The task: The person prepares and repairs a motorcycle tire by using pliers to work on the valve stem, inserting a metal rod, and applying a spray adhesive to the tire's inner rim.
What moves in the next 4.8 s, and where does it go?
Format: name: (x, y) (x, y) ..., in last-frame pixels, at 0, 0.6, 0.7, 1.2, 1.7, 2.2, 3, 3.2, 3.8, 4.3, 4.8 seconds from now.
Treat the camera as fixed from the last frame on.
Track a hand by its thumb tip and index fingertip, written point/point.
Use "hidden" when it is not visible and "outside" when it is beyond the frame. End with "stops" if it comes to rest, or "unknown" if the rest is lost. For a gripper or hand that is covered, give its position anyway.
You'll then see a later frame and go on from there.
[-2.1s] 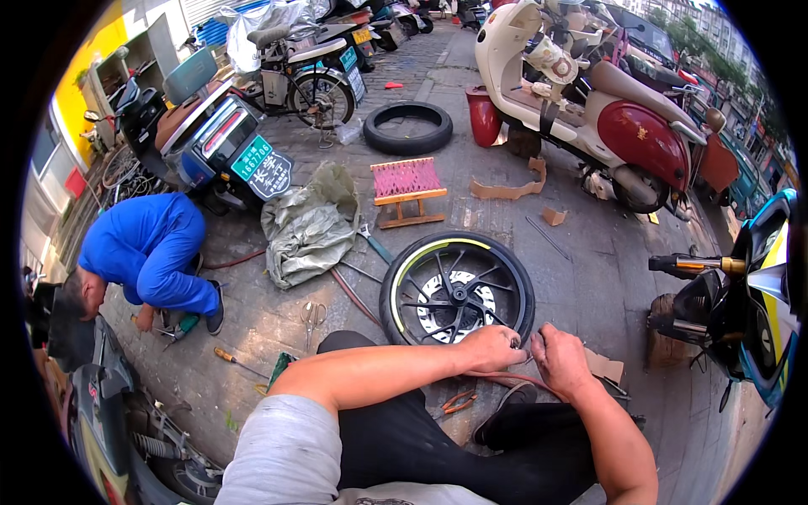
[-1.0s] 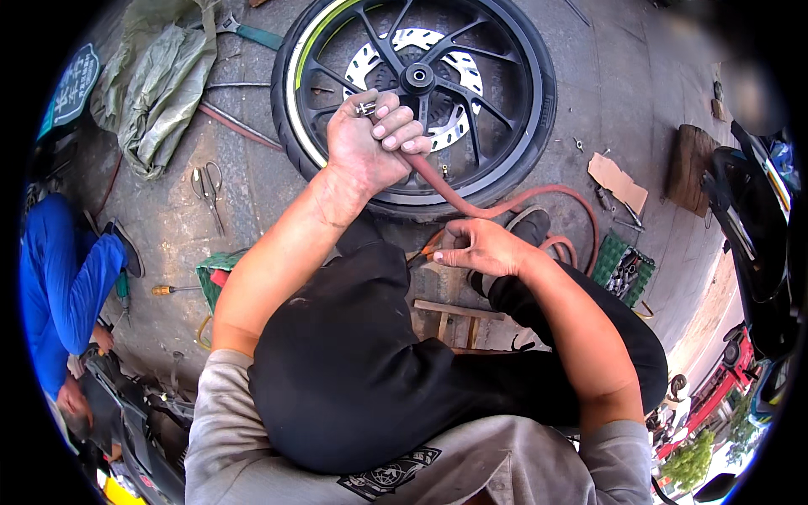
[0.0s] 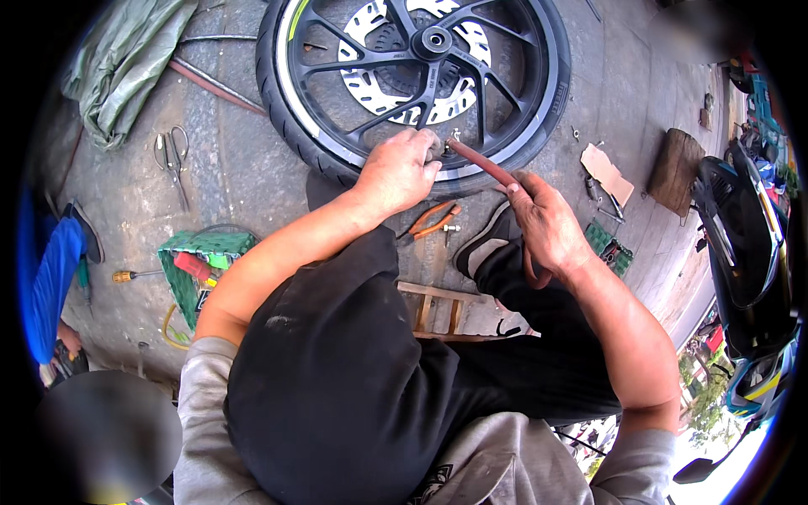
red air hose: (495, 172) (403, 239) (401, 239) (372, 226) (374, 243) (373, 242) (383, 236) (379, 234) (379, 239) stops
orange-handled pliers: (429, 222) (429, 222) (429, 222) (429, 222) (429, 222) (429, 222) (416, 230) (411, 232) (439, 229) (507, 154) (486, 147)
left hand: (436, 164)/(430, 144) (447, 145)/(454, 131) (447, 147)/(453, 134) (439, 142)/(441, 133) (440, 147)/(440, 136) (434, 152)/(441, 139) (435, 140)/(431, 142) (443, 153)/(434, 138) (434, 153)/(436, 141) stops
right hand: (513, 184)/(506, 183) (481, 142)/(484, 131) (464, 152)/(468, 143) (455, 148)/(457, 136) (453, 148)/(442, 137) (449, 151)/(450, 127) (428, 242)/(422, 231) (425, 237)/(417, 227) (472, 240)/(466, 234) (554, 176)/(531, 155) (526, 163)/(515, 145)

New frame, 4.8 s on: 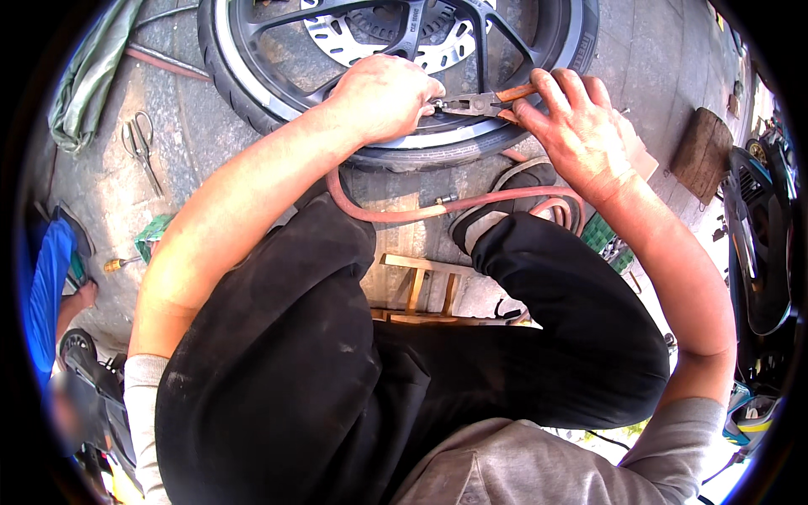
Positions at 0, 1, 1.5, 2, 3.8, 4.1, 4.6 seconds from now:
red air hose: (364, 215) (360, 211) (349, 202) (355, 200) (366, 201) stops
orange-handled pliers: (490, 104) (481, 189) (459, 186) stops
metal rod socket wrench: (629, 190) (629, 190) (629, 190) (629, 190) (489, 94) (484, 99) (483, 100)
right hand: (540, 127)/(527, 103) (472, 155)/(473, 114) (448, 112)/(453, 100) (536, 131)/(536, 112) (533, 132)/(513, 79) (531, 139)/(511, 83) (530, 136)/(517, 90)

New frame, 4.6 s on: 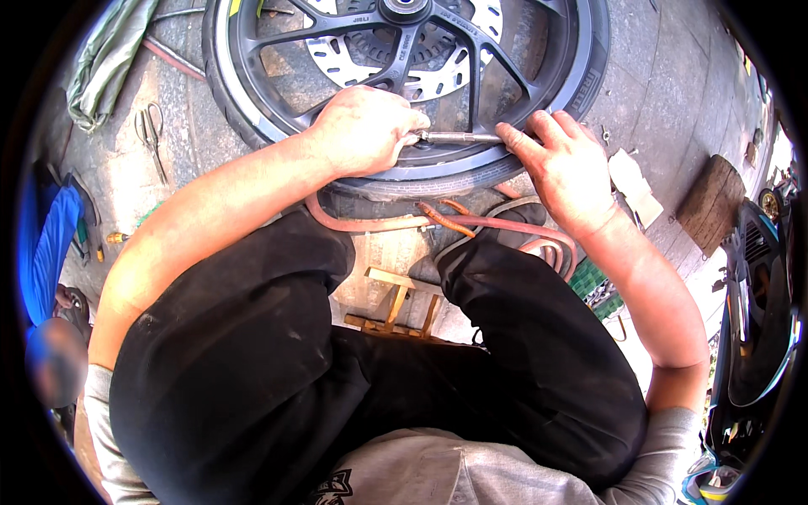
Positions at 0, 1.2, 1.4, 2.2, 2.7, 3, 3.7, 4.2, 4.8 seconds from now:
metal rod socket wrench: (470, 138) (475, 144) (487, 147) (439, 205) (419, 228) (484, 193) (488, 134) stops
right hand: (520, 177)/(510, 128) (537, 164)/(533, 146) (547, 147)/(548, 130) (468, 225)/(466, 198) (461, 225)/(459, 211) (537, 204)/(531, 180) (546, 148)/(536, 126) (545, 144)/(539, 126) (536, 150)/(536, 135)

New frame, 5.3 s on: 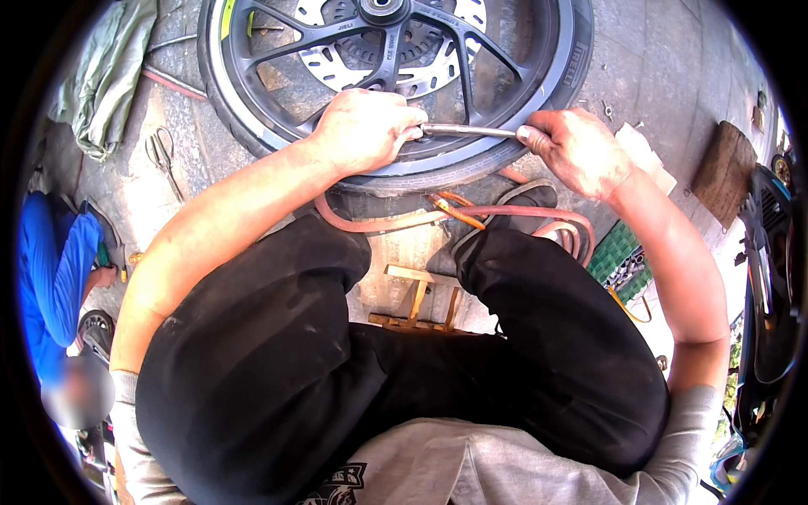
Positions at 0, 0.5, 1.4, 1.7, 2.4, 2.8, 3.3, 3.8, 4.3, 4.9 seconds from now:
red air hose: (353, 226) (352, 229) (352, 228) (350, 229) (351, 227) (350, 224) (349, 211) (417, 353) (427, 372) (432, 377)
metal rod socket wrench: (476, 130) (482, 131) (474, 132) (477, 127) (474, 126) (596, 129) (637, 133) stops
left hand: (415, 135)/(421, 119) (414, 136)/(413, 124) (414, 133)/(411, 125) (411, 134)/(418, 120) (410, 131)/(415, 118) (405, 134)/(414, 113) (218, 147)/(223, 103) (624, 289)/(618, 224) (608, 279)/(620, 220) (623, 312)/(621, 291)
right hand: (530, 144)/(542, 138) (524, 138)/(533, 129) (518, 143)/(534, 143) (530, 134)/(530, 119) (520, 130)/(533, 131) (608, 158)/(611, 158) (581, 245)/(575, 242) (668, 350)/(689, 286) (661, 343)/(640, 240) (685, 368)/(632, 336)

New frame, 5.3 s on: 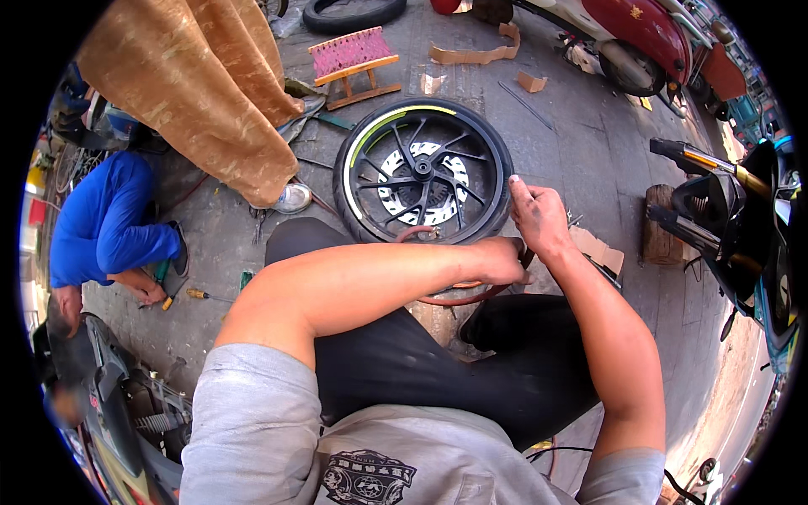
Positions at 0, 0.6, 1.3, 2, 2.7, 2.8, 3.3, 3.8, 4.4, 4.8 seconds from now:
red air hose: (452, 302) (451, 308) (462, 303) (460, 321) (464, 319) (463, 320) (455, 324) (454, 322) (441, 303) (437, 306)
left hand: (530, 281)/(517, 264) (484, 226)/(464, 206) (504, 240)/(476, 215) (331, 206)/(322, 221) (340, 199)/(340, 215) stops
right hand: (512, 179)/(515, 214) (529, 200)/(546, 227) (502, 209)/(511, 229) (502, 202)/(519, 225) (514, 207)/(528, 225) (513, 205)/(527, 226) (513, 206)/(530, 224) (515, 222)/(523, 225) (526, 226)/(524, 225) (521, 220)/(529, 222)

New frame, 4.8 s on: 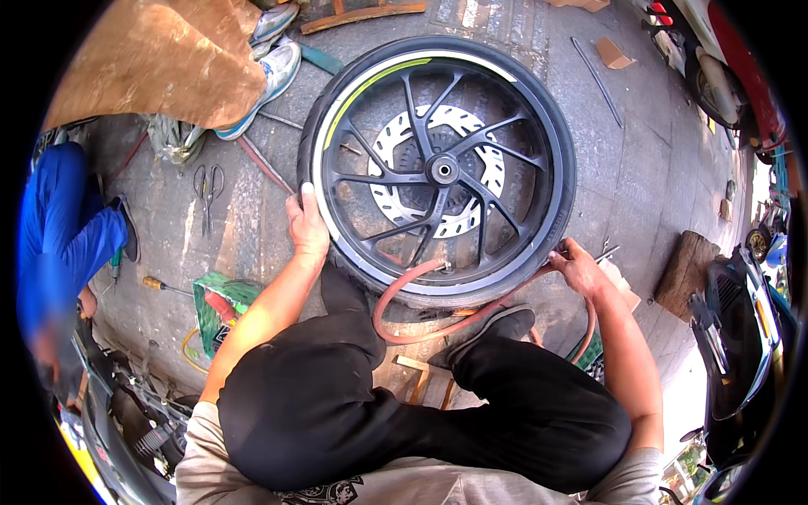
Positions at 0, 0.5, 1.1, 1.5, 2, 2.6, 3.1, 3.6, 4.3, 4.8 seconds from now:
motorcycle wheel with tire: (439, 172) (436, 171) (438, 170) (440, 171) (439, 170) (434, 145) (626, 303) (601, 332) (562, 367) (456, 412)
red air hose: (423, 337) (421, 327) (424, 337) (423, 335) (433, 347) (436, 385) (467, 380) (484, 405) (501, 426) hidden
left hand: (305, 186)/(306, 194) (301, 186)/(305, 192) (302, 186)/(306, 193) (296, 187)/(304, 190) (294, 171)/(316, 174) (323, 56)/(313, 63) (573, 322)/(648, 107) (483, 382)/(604, 193) (519, 408)/(443, 212) (87, 167)/(161, 89)
right hand: (550, 254)/(557, 253) (561, 287)/(556, 270) (551, 257)/(547, 256) (564, 245)/(557, 267) (565, 217)/(559, 239) (538, 230)/(533, 247) (651, 291)/(646, 287) (687, 332)/(707, 298) (614, 385)/(683, 281) (493, 477)/(551, 395)

